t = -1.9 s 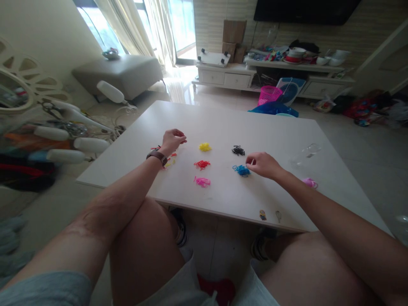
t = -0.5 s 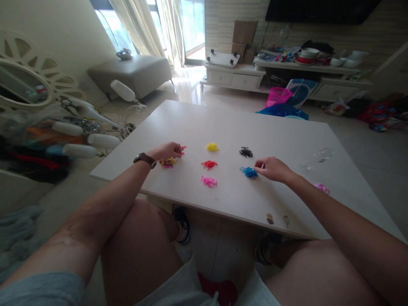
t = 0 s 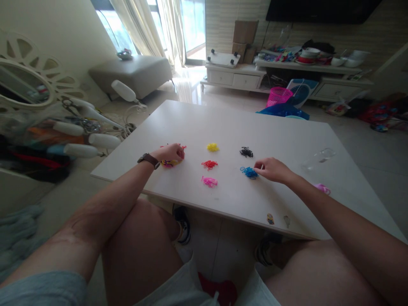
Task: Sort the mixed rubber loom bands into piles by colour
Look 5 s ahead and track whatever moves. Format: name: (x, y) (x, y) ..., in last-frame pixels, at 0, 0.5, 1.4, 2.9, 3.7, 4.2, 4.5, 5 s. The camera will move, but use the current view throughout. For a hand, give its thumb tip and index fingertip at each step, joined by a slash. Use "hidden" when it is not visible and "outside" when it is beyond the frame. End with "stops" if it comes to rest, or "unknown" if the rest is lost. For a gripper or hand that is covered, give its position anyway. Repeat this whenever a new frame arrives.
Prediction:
left hand: (181, 161)/(182, 160) (177, 154)/(178, 152) (179, 155)/(179, 150) (235, 165)/(237, 156) (223, 157)/(224, 150) (213, 148)/(212, 144) (211, 146)/(209, 143) (211, 145)/(211, 142)
right hand: (255, 170)/(256, 172) (254, 170)/(255, 173) (254, 171)/(255, 173) (243, 175)/(234, 169) (254, 170)/(254, 171) (255, 171)/(255, 172) stops

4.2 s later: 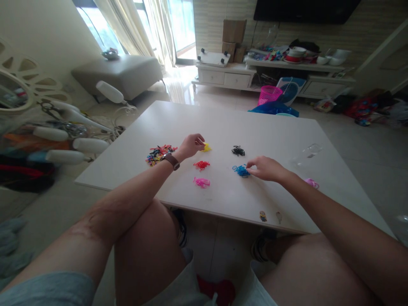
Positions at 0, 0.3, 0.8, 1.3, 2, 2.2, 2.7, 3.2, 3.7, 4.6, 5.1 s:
left hand: (204, 148)/(204, 144) (202, 147)/(201, 144) (203, 145)/(202, 142) (202, 153)/(202, 150) (193, 150)/(192, 146) (179, 147)/(177, 143) (164, 160)/(162, 157) (163, 161)/(163, 158) (163, 163)/(162, 160) (169, 154)/(168, 153) (176, 156)/(172, 155)

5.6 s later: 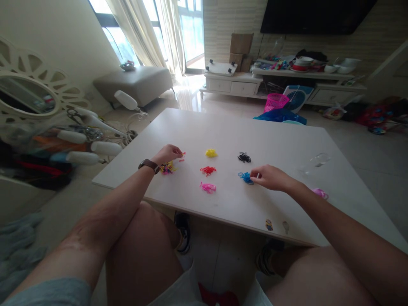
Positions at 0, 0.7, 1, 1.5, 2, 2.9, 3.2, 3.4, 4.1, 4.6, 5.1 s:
pink loom band: hidden hidden hidden (238, 172) (240, 171) (236, 179) (222, 189) (215, 189) hidden hidden hidden
left hand: (185, 158)/(182, 158) (206, 167)/(207, 165) (216, 168)/(216, 166) (242, 170)/(237, 170) (241, 164)/(235, 165) (205, 146)/(203, 146) (194, 149)/(194, 147) (185, 148)/(184, 146) (171, 171)/(172, 168) (172, 163)/(171, 163) (189, 163)/(188, 161)
right hand: (251, 179)/(252, 182) (250, 182)/(249, 184) (247, 181)/(244, 181) (238, 173)/(239, 173) (239, 169)/(243, 173) (238, 179)/(240, 181) (226, 190)/(224, 192) (219, 190)/(216, 191) (233, 195)/(230, 196) (233, 194)/(231, 196) unknown

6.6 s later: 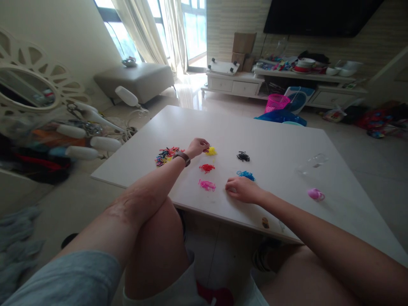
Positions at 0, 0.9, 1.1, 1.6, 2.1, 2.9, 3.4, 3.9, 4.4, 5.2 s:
blue loom band: hidden (216, 159) (217, 160) hidden hidden (239, 162) (252, 175) hidden hidden hidden
left hand: (212, 146)/(209, 147) (213, 161)/(215, 159) (212, 163)/(216, 161) (208, 146)/(210, 146) (220, 155)/(218, 155) (230, 164)/(230, 161) (224, 160)/(224, 159) (223, 160)/(224, 159) (223, 160)/(224, 160) (187, 143)/(186, 141)
right hand: (230, 191)/(229, 195) (229, 191)/(229, 195) (229, 192)/(230, 195) (229, 191)/(230, 195) (235, 180)/(229, 177) (244, 170)/(240, 169) (252, 176)/(253, 179) (252, 178)/(249, 177) stops

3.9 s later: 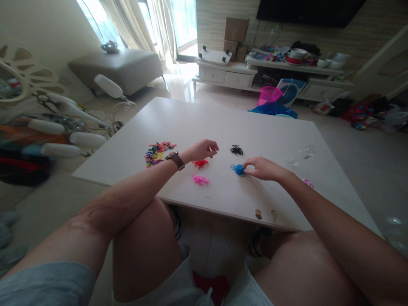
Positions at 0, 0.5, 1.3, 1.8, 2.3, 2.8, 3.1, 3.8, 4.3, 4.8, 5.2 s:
left hand: (216, 154)/(217, 153) (216, 154)/(217, 154) (178, 137)/(177, 135) (167, 151)/(165, 147) (166, 152)/(166, 151) (167, 145)/(163, 144) (167, 148)/(164, 146) (166, 150)/(166, 148) (180, 145)/(177, 142) (192, 165)/(193, 161) (202, 176)/(204, 175)

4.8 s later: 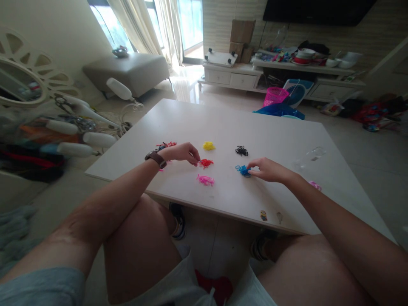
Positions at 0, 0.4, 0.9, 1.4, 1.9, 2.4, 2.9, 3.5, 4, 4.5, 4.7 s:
blue loom band: hidden (212, 175) (214, 171) (219, 172) (225, 171) (248, 168) hidden hidden hidden hidden hidden
pink loom band: hidden (187, 190) (187, 190) (187, 190) (187, 190) (187, 190) (187, 190) (187, 190) (188, 188) (204, 178) hidden
left hand: (197, 165)/(199, 161) (207, 176)/(209, 175) (209, 173)/(212, 173) (216, 175)/(219, 172) (220, 174)/(222, 170) (211, 162)/(212, 161) (206, 159)/(207, 158) (191, 176)/(188, 174) (189, 188)/(188, 186) (204, 179)/(203, 179) (198, 167)/(196, 167)
right hand: (249, 172)/(247, 172) (249, 172)/(247, 173) (249, 172)/(247, 173) (235, 181)/(225, 176) (235, 180)/(227, 177) (251, 170)/(249, 170) stops

